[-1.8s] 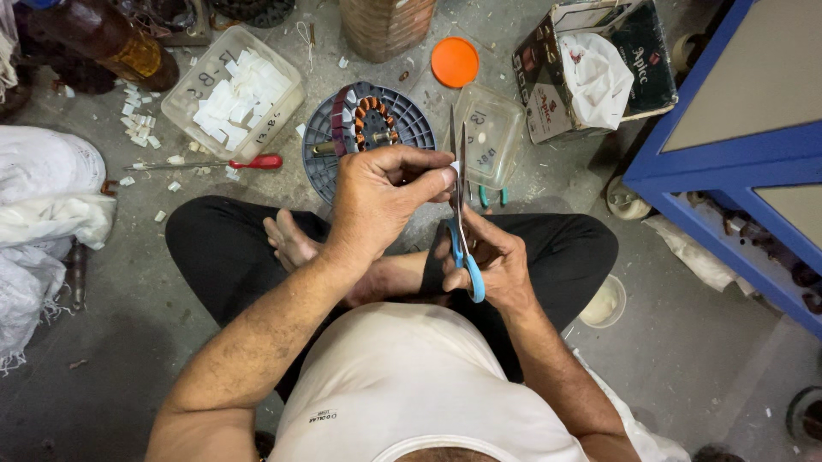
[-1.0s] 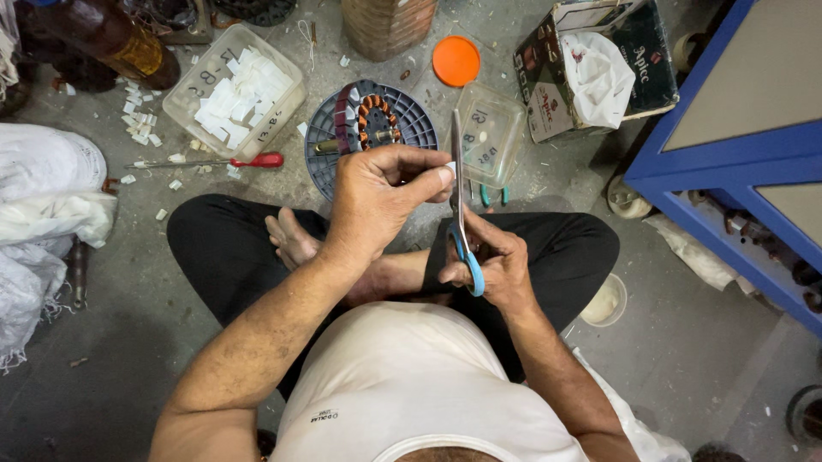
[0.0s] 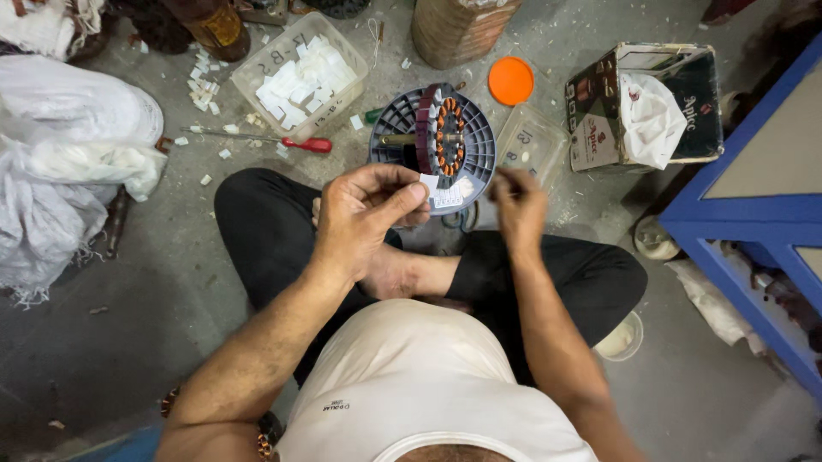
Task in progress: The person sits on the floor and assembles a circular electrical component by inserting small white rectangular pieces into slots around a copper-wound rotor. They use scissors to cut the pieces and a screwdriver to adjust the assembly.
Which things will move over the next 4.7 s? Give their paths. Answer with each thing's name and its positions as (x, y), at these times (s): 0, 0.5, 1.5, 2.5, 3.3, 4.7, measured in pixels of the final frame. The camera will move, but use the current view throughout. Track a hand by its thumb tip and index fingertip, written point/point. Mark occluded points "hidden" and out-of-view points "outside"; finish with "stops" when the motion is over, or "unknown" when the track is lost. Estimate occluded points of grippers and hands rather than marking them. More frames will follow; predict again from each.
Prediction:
small white insulation piece: (428, 185) (447, 208) hidden (435, 133) (425, 141) (421, 137)
left hand: (417, 189)/(419, 179) (440, 214)/(439, 202) (410, 164)/(409, 154) (421, 164)/(413, 134) (421, 165)/(411, 140) (411, 141)/(406, 134)
right hand: (490, 177)/(492, 165) (458, 212)/(464, 207) (441, 141)/(444, 127) (446, 140)/(464, 138) (434, 139)/(451, 132) (430, 138)/(441, 130)

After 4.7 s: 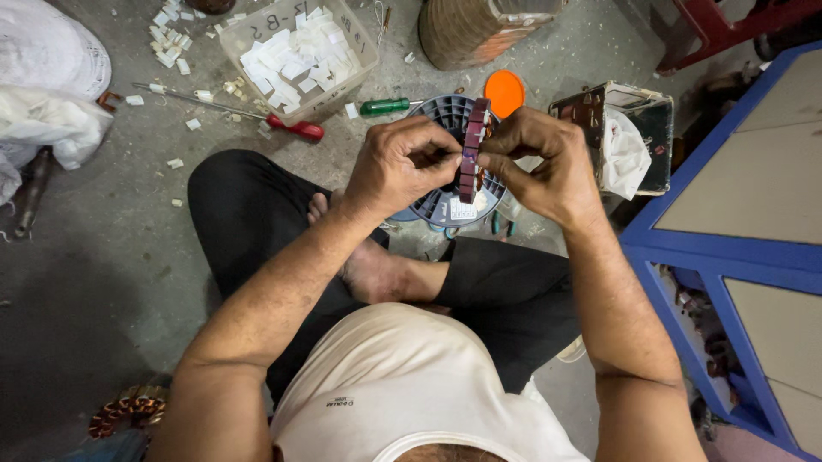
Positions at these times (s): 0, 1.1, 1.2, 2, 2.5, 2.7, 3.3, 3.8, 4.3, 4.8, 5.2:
blue-handled scissors: (447, 230) (447, 230) (447, 230) (447, 230) (453, 228) (455, 228) (462, 226) (552, 243) (530, 264) stops
small white insulation piece: hidden hidden hidden hidden hidden hidden (350, 64) (515, 221) (550, 228) stops
left hand: (457, 159)/(454, 152) (455, 176)/(457, 163) (455, 177)/(456, 165) (347, 88)/(347, 74) (342, 90)/(339, 72) (342, 79)/(340, 68) (347, 61)/(341, 42) (510, 230)/(512, 204) (550, 233)/(551, 217) stops
right hand: (479, 160)/(492, 154) (481, 176)/(483, 163) (481, 179)/(486, 161) (487, 209)/(487, 202) (451, 206)/(454, 199) (446, 208)/(453, 200) (459, 216)/(461, 196) (527, 286)/(529, 223) (509, 328)/(528, 247) (506, 318)/(529, 242) (501, 318)/(533, 245)

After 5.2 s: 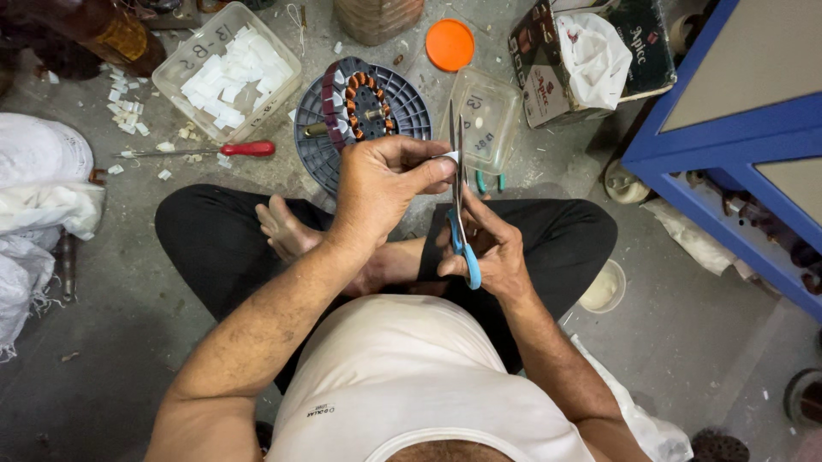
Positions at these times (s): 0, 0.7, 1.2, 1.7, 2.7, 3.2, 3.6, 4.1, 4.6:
blue-handled scissors: (459, 203) (458, 195) hidden hidden (416, 197) stops
copper-wound purple rotor with shaft: (358, 108) (358, 108) (358, 108) (358, 108) (358, 108) (353, 116) (350, 113) (347, 113) (340, 114)
small white insulation piece: (451, 158) (443, 162) (395, 192) (388, 191) (367, 154) (352, 134) (341, 118) (336, 126) hidden
left hand: (446, 163)/(447, 150) (440, 168)/(441, 154) (384, 201)/(383, 187) (372, 197)/(374, 185) (380, 193)/(310, 92) (360, 178)/(331, 52) (366, 182)/(326, 47) (326, 136)/(322, 119) (326, 139)/(317, 125)
right hand: (443, 273)/(464, 186) (436, 251)/(465, 174) (420, 166)/(421, 160) (406, 195)/(406, 181) (380, 163)/(374, 141) (352, 136)/(345, 113) (349, 132)/(348, 101) (346, 129)/(352, 116) (344, 126)/(348, 110)

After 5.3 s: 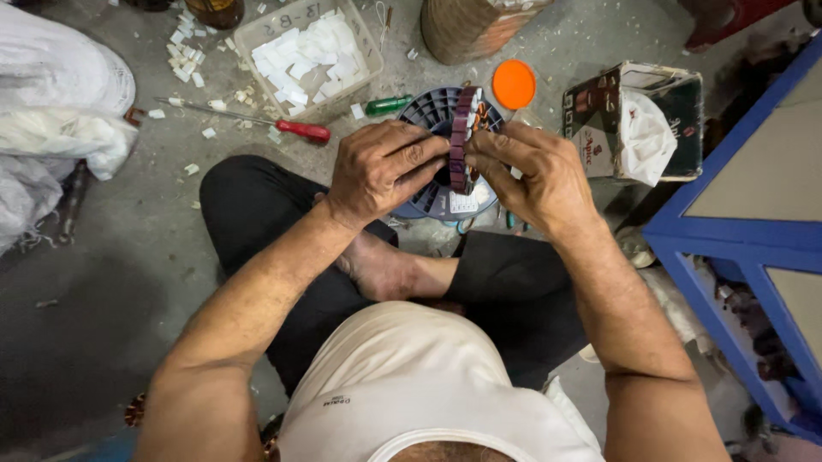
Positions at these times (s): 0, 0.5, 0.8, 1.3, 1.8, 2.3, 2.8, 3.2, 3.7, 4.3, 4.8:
blue-handled scissors: (460, 225) (460, 225) (465, 223) (472, 221) (480, 219) (542, 245) (531, 253) (528, 252) (525, 250) (469, 223) (458, 225)
small white insulation piece: hidden hidden hidden hidden hidden (531, 200) (547, 214) (546, 213) (541, 211) (494, 224) (479, 213)
left hand: (441, 162)/(444, 144) (357, 89)/(356, 74) (341, 86)/(337, 63) (346, 85)/(340, 72) (348, 66)/(345, 55) (525, 203)/(531, 183) (541, 215)/(543, 204) (539, 217)/(539, 203) (534, 215)/(534, 202) (485, 230)/(483, 216) (467, 217)/(468, 206)
right hand: (472, 164)/(475, 144) (548, 180)/(549, 172) (466, 204)/(467, 189) (456, 205)/(473, 189) (481, 211)/(482, 188) (523, 310)/(537, 237) (511, 319)/(524, 242) (509, 318)/(523, 242) (503, 315)/(523, 245) (465, 207)/(474, 180) (508, 215)/(510, 201)

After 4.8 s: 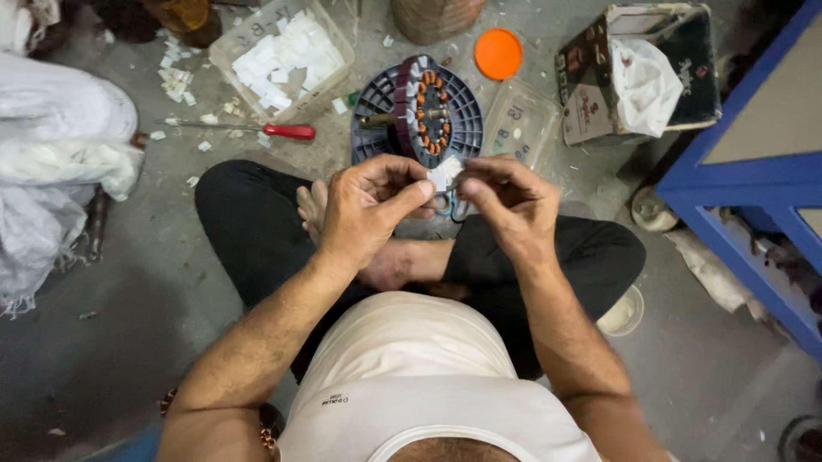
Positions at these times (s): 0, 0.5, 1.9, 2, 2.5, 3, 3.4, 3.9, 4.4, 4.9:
small white insulation piece: (437, 181) (428, 198) (418, 116) (406, 113) (401, 119) hidden hidden hidden hidden hidden
left hand: (423, 186)/(425, 175) (422, 197)/(415, 194) (394, 134)/(390, 110) (391, 132)/(389, 109) (394, 130)/(386, 113) (394, 132)/(385, 119) (396, 138)/(388, 121) (341, 101)/(340, 92) (307, 87)/(303, 70) (301, 105)/(301, 94)
right hand: (473, 181)/(473, 166) (440, 210)/(440, 186) (429, 126)/(434, 105) (424, 126)/(430, 110) (418, 125)/(419, 111) (421, 128)/(413, 110) (420, 137)/(415, 113) (480, 138)/(484, 120) (456, 188)/(464, 166) (444, 193)/(453, 181)

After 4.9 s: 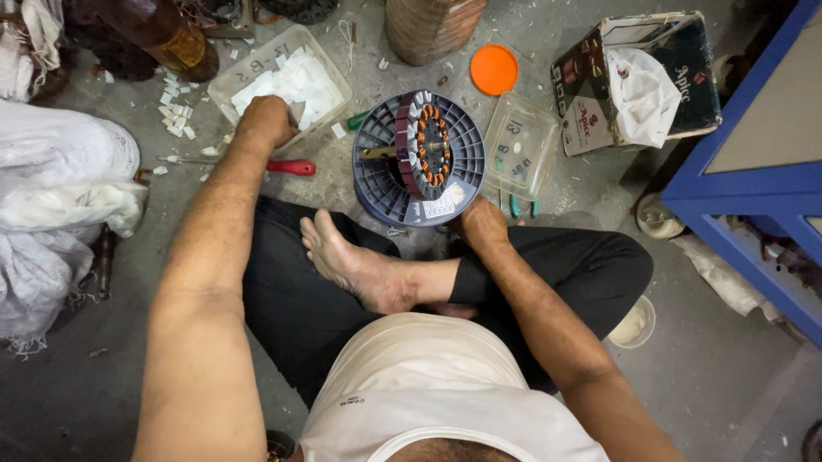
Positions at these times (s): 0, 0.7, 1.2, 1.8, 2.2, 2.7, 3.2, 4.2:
blue-handled scissors: hidden hidden (487, 222) (538, 245) (474, 281) (493, 260) (494, 258) (493, 252)
small white insulation piece: hidden (283, 134) (374, 177) (488, 234) (476, 239) (488, 216) stops
left hand: (301, 133)/(300, 122) (291, 124)/(292, 104) (364, 160)/(354, 147) (482, 249)/(475, 221) (469, 246)/(475, 227) (483, 221)/(482, 206) stops
right hand: (447, 211)/(456, 199) (447, 217)/(458, 194) (481, 230)/(481, 194) (497, 249)/(547, 216) (505, 261)/(510, 241) (495, 330)/(495, 237) (488, 328)/(497, 238) (482, 323)/(492, 234)

